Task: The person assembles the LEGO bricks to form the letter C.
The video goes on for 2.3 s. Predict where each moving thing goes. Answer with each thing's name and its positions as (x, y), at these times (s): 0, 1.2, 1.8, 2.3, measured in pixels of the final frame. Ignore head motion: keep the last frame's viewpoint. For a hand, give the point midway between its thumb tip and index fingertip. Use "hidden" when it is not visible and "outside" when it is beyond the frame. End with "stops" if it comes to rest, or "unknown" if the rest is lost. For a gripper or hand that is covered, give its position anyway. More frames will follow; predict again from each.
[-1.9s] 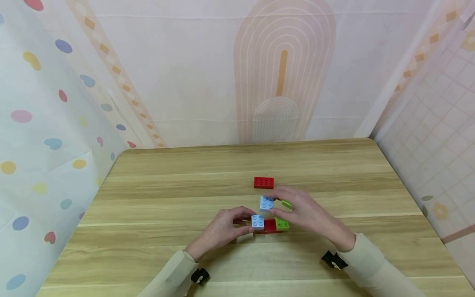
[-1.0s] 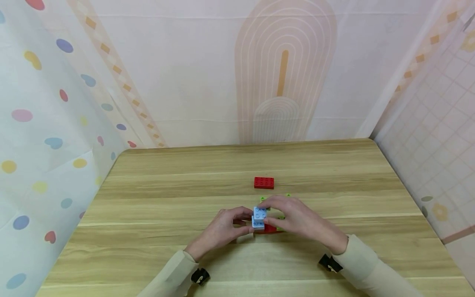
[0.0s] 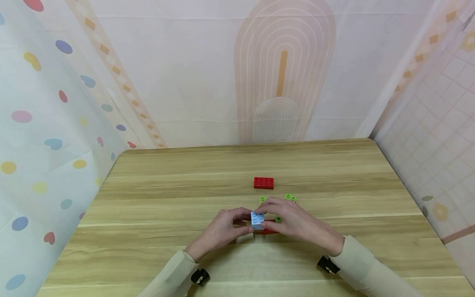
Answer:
right hand: (247, 220) (247, 221) (248, 216) (255, 205)

